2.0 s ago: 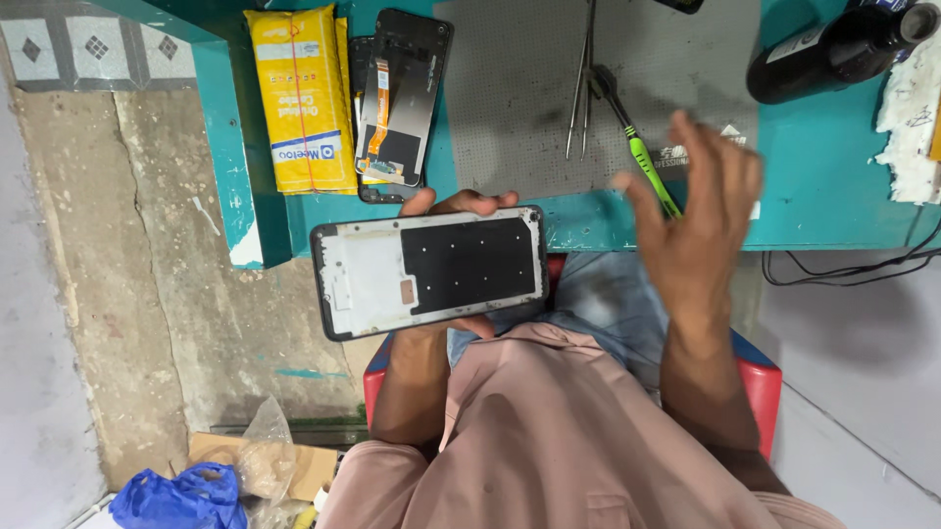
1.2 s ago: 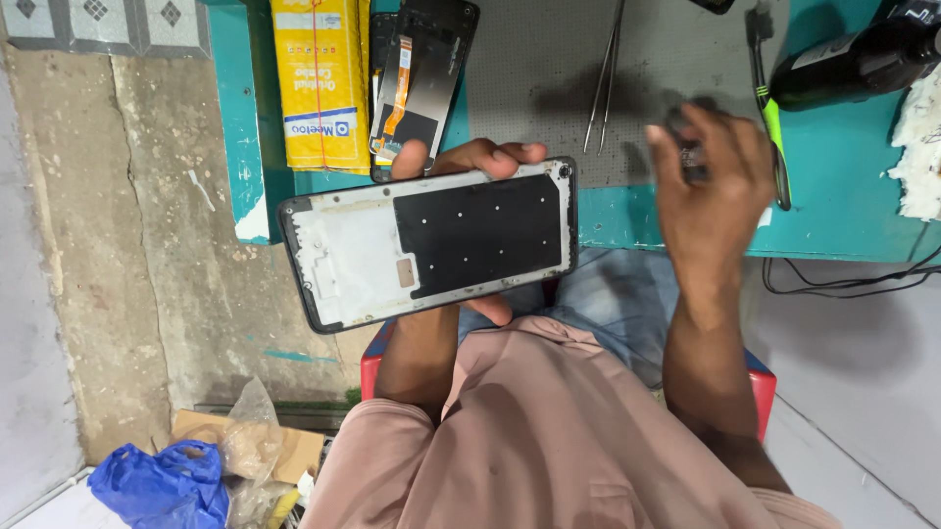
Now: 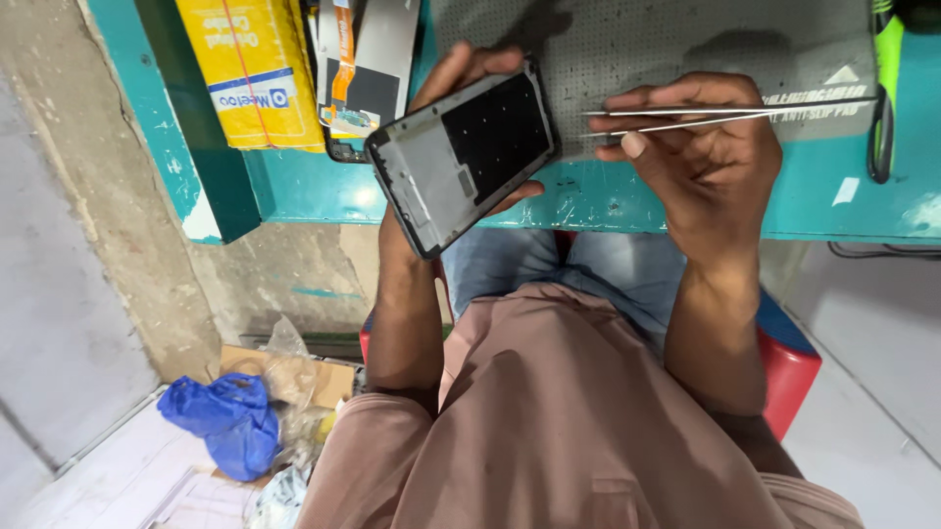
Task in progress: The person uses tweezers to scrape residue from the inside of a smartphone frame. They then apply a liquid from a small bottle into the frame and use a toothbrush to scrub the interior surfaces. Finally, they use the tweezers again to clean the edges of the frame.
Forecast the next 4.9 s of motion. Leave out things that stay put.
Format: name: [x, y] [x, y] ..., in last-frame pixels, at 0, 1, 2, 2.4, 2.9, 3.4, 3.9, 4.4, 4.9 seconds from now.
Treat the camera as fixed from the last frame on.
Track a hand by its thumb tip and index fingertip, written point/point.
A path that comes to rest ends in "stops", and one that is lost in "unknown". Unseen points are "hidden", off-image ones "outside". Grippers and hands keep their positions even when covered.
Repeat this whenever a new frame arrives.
smartphone frame: [462, 156] [476, 145] [469, 136] [469, 135] [464, 136] [465, 135] [462, 133] [471, 132] [471, 133]
metal tweezers: [728, 113] [666, 168] [658, 148] [658, 150] [659, 147] [662, 154] [661, 144] stops
left hand: [546, 200]/[461, 53] [545, 197]/[344, 93] [408, 132]/[480, 80] [415, 139]/[485, 84] [393, 132]/[479, 77] [395, 131]/[479, 79] [388, 129]/[476, 77] [402, 129]/[479, 79] [406, 123]/[486, 77]
right hand: [631, 133]/[667, 93] [610, 162]/[621, 139] [597, 145]/[618, 134] [595, 146]/[619, 135] [599, 145]/[621, 134] [602, 148]/[621, 134] [603, 139]/[619, 130] [606, 142]/[625, 130] [607, 141]/[627, 127]

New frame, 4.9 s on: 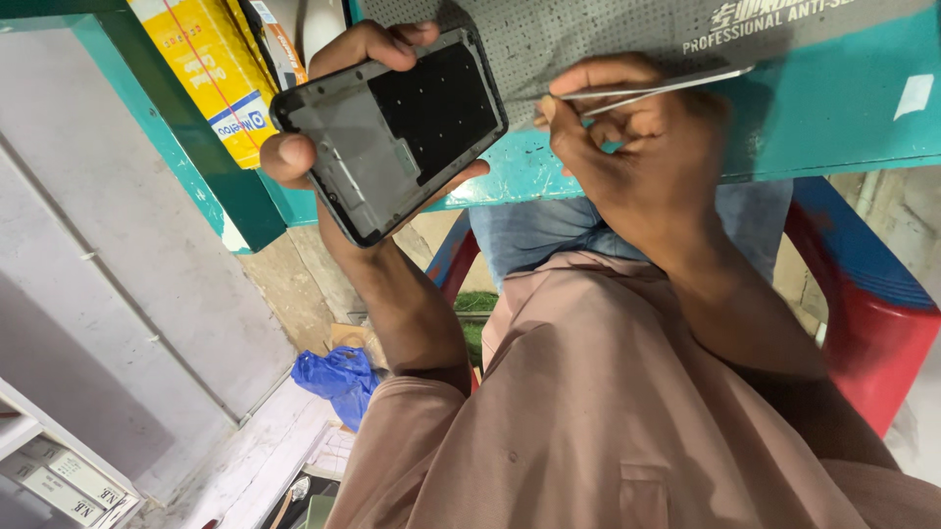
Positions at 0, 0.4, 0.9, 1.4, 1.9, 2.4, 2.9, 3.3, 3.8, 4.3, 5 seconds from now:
smartphone frame: [391, 132] [386, 130] [343, 218] [231, 435] [218, 505] outside outside outside outside [423, 335] [357, 185]
metal tweezers: [632, 93] [632, 90] [703, 70] [720, 87] [711, 88] [755, 48] [739, 64] [673, 102] [691, 103] [721, 57] outside
left hand: [305, 145]/[404, 65] [298, 143]/[398, 59] [198, 290]/[317, 169] outside/[119, 469] outside/[121, 466] outside outside outside outside [469, 330]/[382, 273] [484, 198]/[243, 209]
right hand: [550, 106]/[566, 86] [553, 107]/[566, 92] [615, 76]/[627, 44] [611, 87]/[661, 30] [595, 88]/[660, 14] [611, 65]/outside [601, 88]/outside [566, 108]/[637, 15] [588, 88]/[658, 10] [612, 70]/outside [530, 55]/outside

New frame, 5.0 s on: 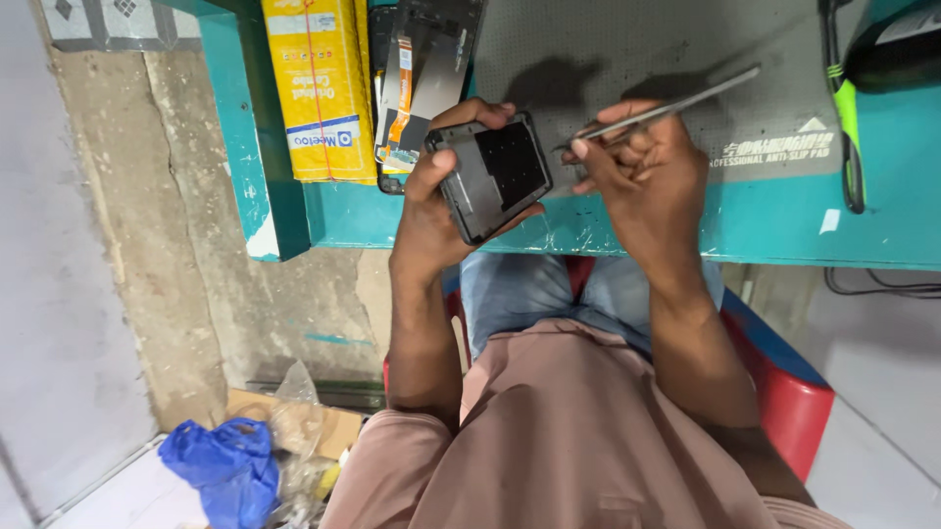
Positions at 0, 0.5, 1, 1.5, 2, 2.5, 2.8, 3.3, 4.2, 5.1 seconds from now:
smartphone frame: [490, 176] [490, 170] [442, 318] [459, 462] [465, 511] [475, 498] [470, 446] [463, 451] [470, 267] [451, 227]
metal tweezers: [659, 110] [651, 104] [631, 90] [590, 112] stops
green and black toothbrush: [844, 100] [844, 100] [844, 100] [844, 100] [844, 100] [844, 100] [844, 100] [844, 100] [844, 100] [811, 149]
left hand: [544, 217]/[452, 156] [543, 212]/[509, 116] [463, 375]/[386, 267] outside/[417, 441] outside/[431, 518] outside/[470, 493] [326, 499]/[467, 405] [290, 528]/[453, 430] [573, 327]/[546, 243] [564, 295]/[572, 282]
right hand: [583, 141]/[605, 113] [576, 134]/[607, 110] [617, 146]/[627, 113] [693, 393]/[667, 341] [701, 382]/[683, 364] [696, 369]/[687, 378] [672, 336]/[667, 332] [668, 350]/[661, 338] [612, 275]/[597, 278] [809, 169]/[815, 158]

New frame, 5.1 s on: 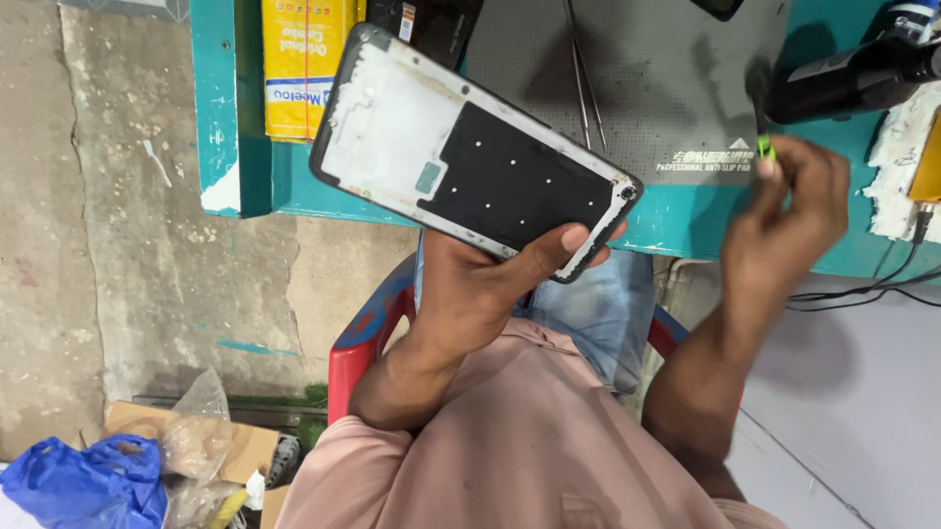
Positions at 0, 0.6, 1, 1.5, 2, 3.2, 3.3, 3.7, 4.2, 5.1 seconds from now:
smartphone frame: [470, 156] [499, 156] [509, 162] [504, 170] [497, 164] [492, 164] [493, 165] [494, 157] [493, 161] [477, 168]
green and black toothbrush: [765, 144] [690, 271] [679, 266] [639, 260] [610, 237] [633, 231] [636, 231] [630, 231] [622, 226] [628, 236]
left hand: [583, 230]/[589, 219] [593, 236]/[588, 234] [603, 263]/[596, 236] [614, 277]/[606, 258] [607, 267]/[598, 239] [608, 258]/[598, 245] [609, 260]/[600, 243] [607, 254]/[599, 244] [605, 256]/[600, 236] [590, 255]/[579, 230]
right hand: [761, 163]/[767, 153] [711, 271]/[723, 257] [694, 280]/[715, 260] [650, 270]/[681, 259] [648, 240]/[661, 254] [652, 248]/[663, 243] [653, 253]/[665, 245] [643, 249]/[660, 249] [632, 245]/[645, 249] [639, 257]/[659, 256]

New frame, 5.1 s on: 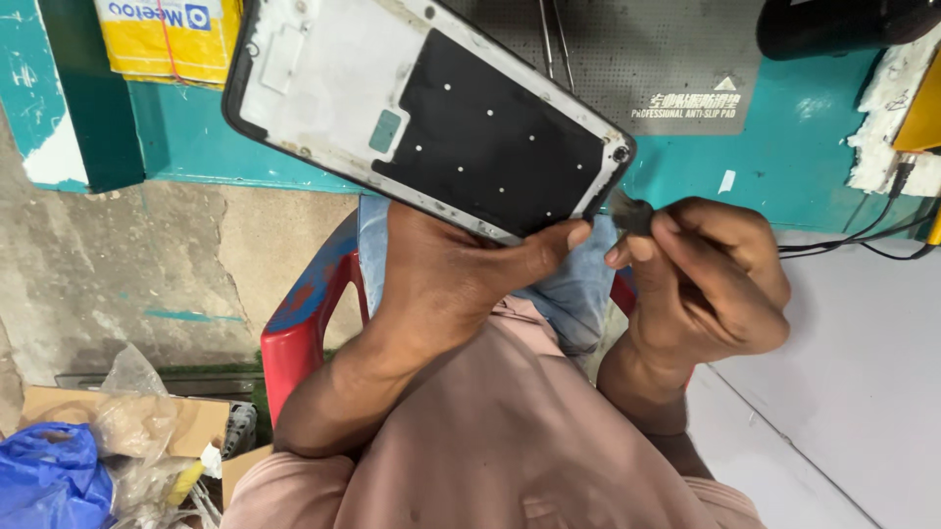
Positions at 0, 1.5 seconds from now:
green and black toothbrush: [635, 216] [675, 213]
right hand: [636, 229]/[660, 227] [673, 214]/[701, 218]

